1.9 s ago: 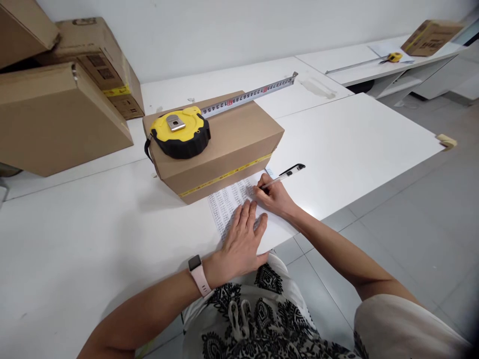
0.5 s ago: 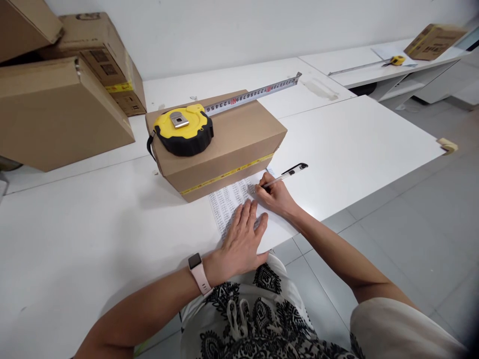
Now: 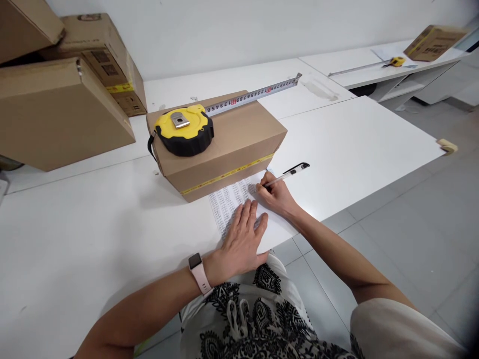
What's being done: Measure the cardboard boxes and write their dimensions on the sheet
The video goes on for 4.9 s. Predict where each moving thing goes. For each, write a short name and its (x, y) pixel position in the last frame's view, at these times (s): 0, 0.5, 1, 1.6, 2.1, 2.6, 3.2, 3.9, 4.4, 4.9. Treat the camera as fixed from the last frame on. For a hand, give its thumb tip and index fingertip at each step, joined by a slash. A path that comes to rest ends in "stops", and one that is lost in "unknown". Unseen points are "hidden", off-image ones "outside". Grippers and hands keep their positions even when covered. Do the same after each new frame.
yellow and black tape measure: (184, 129) (184, 129) (184, 129) (184, 129) (184, 129) (184, 129) (184, 128) (119, 139) (107, 148) (108, 151)
black and clear pen: (285, 176) (285, 176) (285, 175) (285, 175) (286, 174) (281, 202) (266, 207) stops
right hand: (257, 187)/(264, 189) (256, 187)/(264, 189) (257, 186)/(264, 189) (258, 186)/(264, 188) (259, 186)/(264, 188) (269, 187)/(265, 186) (273, 186)/(263, 177) (273, 185)/(264, 178) (271, 125)/(262, 108) (259, 123)/(257, 87)

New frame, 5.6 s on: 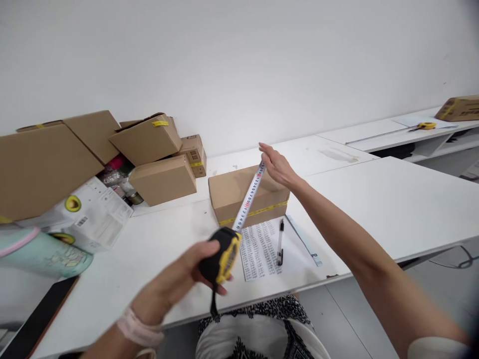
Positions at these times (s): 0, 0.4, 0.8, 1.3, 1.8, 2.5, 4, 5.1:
yellow and black tape measure: (222, 255) (285, 244) (291, 240) (296, 243) (232, 261) (185, 201) (273, 242) (292, 257)
left hand: (219, 241)/(231, 249) (284, 227)/(289, 236) (289, 220)/(295, 230) (290, 220)/(289, 225) (231, 258)/(219, 227) (176, 191)/(192, 183) (263, 218)/(278, 228) (278, 229)/(295, 237)
right hand: (263, 156)/(258, 145) (248, 165)/(239, 154) (248, 171)/(240, 155) (247, 171)/(239, 158) (287, 156)/(285, 149) (276, 170)/(272, 168) (242, 163)/(248, 166) (255, 164)/(254, 169)

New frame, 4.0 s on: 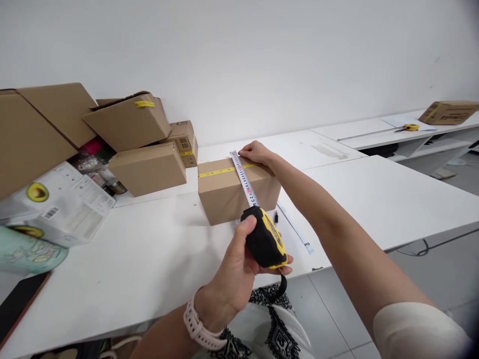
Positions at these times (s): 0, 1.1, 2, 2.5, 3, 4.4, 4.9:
yellow and black tape measure: (263, 237) (282, 252) (168, 219) (177, 212) (186, 214) (206, 180) (206, 180)
black and clear pen: (276, 216) (276, 216) (276, 216) (276, 216) (276, 216) (296, 218) (284, 207)
left hand: (256, 215)/(270, 224) (272, 227)/(287, 234) (157, 213)/(173, 200) (171, 208)/(182, 195) (186, 211)/(189, 199) (281, 261)/(275, 243) (291, 282)/(275, 241)
right hand: (234, 154)/(240, 158) (249, 155)/(247, 161) (257, 154)/(262, 156) (274, 162)/(270, 159) (270, 200)/(269, 187) (271, 217)/(274, 222) (270, 220)/(276, 223)

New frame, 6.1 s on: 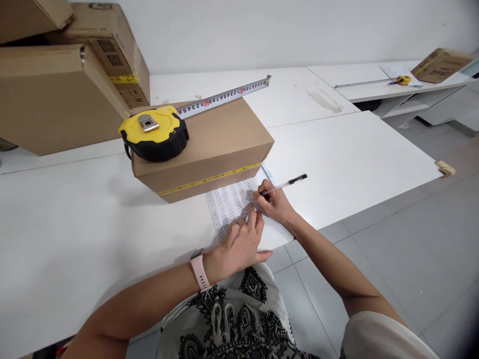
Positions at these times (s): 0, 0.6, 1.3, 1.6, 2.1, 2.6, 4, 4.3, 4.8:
black and clear pen: (283, 185) (284, 185) (284, 183) (284, 183) (286, 183) (286, 181) (287, 181) (289, 188) (257, 211)
left hand: (271, 250)/(257, 213) (271, 250)/(257, 212) (271, 251)/(258, 212) (271, 251)/(257, 212) (270, 251)/(257, 212) (270, 252)/(258, 213) (270, 252)/(259, 213) (270, 251)/(259, 213) (195, 184)/(183, 168)
right hand: (254, 196)/(259, 197) (254, 193)/(260, 195) (256, 193)/(262, 195) (255, 193)/(262, 195) (256, 193)/(263, 195) (258, 193)/(263, 195) (258, 191)/(263, 194) (259, 188)/(262, 190) (264, 191)/(251, 183)

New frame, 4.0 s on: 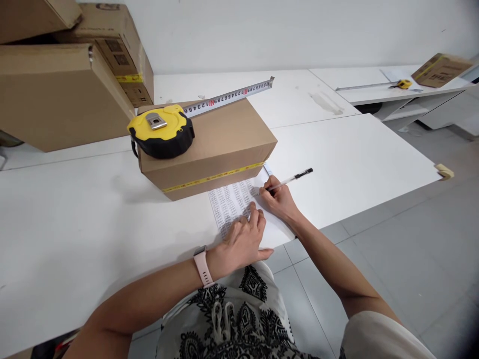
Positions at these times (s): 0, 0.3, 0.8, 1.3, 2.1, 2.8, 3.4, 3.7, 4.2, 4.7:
yellow and black tape measure: (162, 131) (162, 131) (162, 131) (144, 128) (85, 145) (76, 150) (76, 149) (63, 169) (207, 277) (238, 245)
black and clear pen: (289, 181) (291, 187) (260, 210) stops
left hand: (271, 250)/(260, 212) (272, 250)/(261, 212) (202, 180)/(191, 164) (154, 130)/(124, 111) (54, 122)/(70, 132) (35, 124)/(75, 139) (33, 123)/(73, 141) (1, 170)/(50, 163) (206, 320)/(219, 255) (259, 261)/(244, 222)
right hand: (261, 190)/(265, 193) (261, 187)/(264, 189) (266, 190)/(253, 182) (263, 188)/(253, 185) (286, 162)/(276, 154) (254, 135)/(249, 120) (253, 136)/(249, 121) (277, 87)/(271, 77) (188, 95)/(177, 97) (183, 93)/(194, 103)

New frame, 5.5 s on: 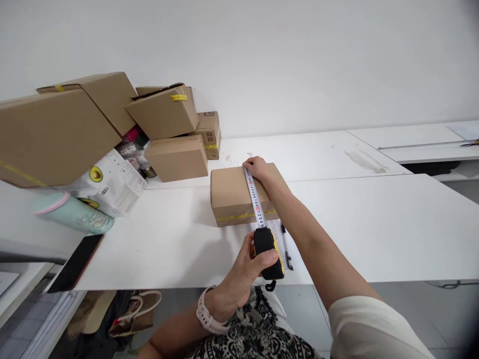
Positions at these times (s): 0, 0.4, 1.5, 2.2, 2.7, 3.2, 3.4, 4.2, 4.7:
yellow and black tape measure: (268, 253) (227, 255) (187, 215) (213, 203) (239, 244) (256, 242) (260, 248) (267, 255) (216, 262)
cardboard box with yellow tape stripe: (245, 195) (245, 195) (242, 195) (265, 189) (263, 187) (260, 191) stops
left hand: (277, 248)/(271, 234) (233, 268)/(223, 226) (177, 219)/(186, 198) (204, 199)/(213, 188) (234, 237)/(244, 220) (257, 229)/(264, 227) (263, 237)/(268, 231) (270, 247)/(272, 235) (216, 285)/(222, 236)
right hand: (245, 166)/(247, 170) (290, 153)/(284, 150) (293, 188)/(277, 184) (297, 163)/(289, 176) (291, 162)/(288, 154) (264, 154)/(262, 156) (261, 158)/(260, 161) (261, 158)/(261, 159) (306, 224)/(308, 230)

